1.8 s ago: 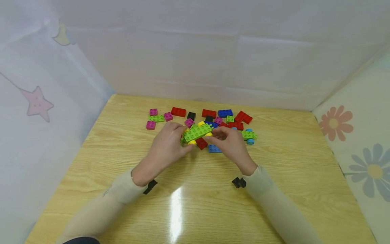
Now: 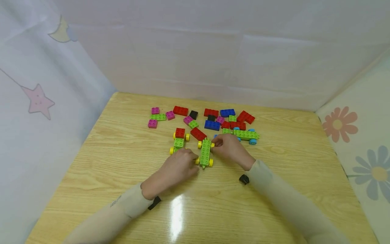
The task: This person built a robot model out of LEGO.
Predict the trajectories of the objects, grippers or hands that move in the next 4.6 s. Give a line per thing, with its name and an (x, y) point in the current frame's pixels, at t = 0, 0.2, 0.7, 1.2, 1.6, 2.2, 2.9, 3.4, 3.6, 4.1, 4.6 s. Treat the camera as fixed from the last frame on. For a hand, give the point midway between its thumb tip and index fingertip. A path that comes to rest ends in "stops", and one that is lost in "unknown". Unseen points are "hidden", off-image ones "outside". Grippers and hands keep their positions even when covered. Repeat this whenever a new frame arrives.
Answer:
green chassis with yellow wheels: (205, 152) (206, 149) (207, 144) (207, 144) (208, 148) (207, 151) stops
right hand: (206, 146) (207, 143) (207, 138) (208, 147) (207, 159) (210, 154) (218, 129) (217, 118) stops

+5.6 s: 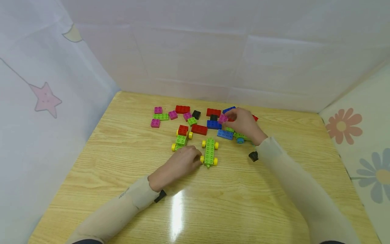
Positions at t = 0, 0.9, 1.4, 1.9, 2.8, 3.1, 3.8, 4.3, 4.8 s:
small pink square brick: (223, 119) (214, 137) (212, 142) (211, 144) stops
left hand: (196, 162) (195, 164) (194, 163) (195, 162) (203, 146) (205, 146) (205, 147) (205, 147) (204, 152)
right hand: (219, 120) (209, 138) (207, 143) (207, 145) stops

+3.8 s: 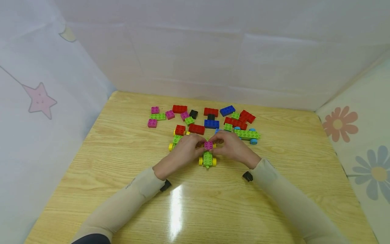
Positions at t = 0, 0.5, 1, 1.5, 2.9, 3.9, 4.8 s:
small pink square brick: (208, 146) (208, 146) (208, 146) (210, 142) (210, 142) (209, 137) (207, 139)
left hand: (202, 147) (202, 147) (202, 152) (200, 150) (196, 163) (197, 151) (199, 150)
right hand: (205, 148) (204, 148) (204, 148) (205, 145) (206, 144) (204, 138) (202, 141)

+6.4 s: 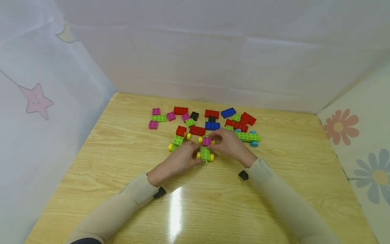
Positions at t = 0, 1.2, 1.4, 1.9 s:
right hand: (203, 142) (209, 122) (198, 116) (172, 107)

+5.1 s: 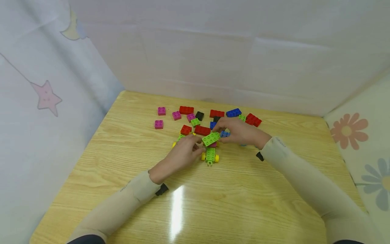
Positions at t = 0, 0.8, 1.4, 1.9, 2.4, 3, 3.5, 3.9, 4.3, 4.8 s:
lime green 2x4 brick: (211, 139) (211, 143) (211, 144) stops
right hand: (211, 138) (207, 142) (206, 144) (207, 145) (207, 145) (208, 146) stops

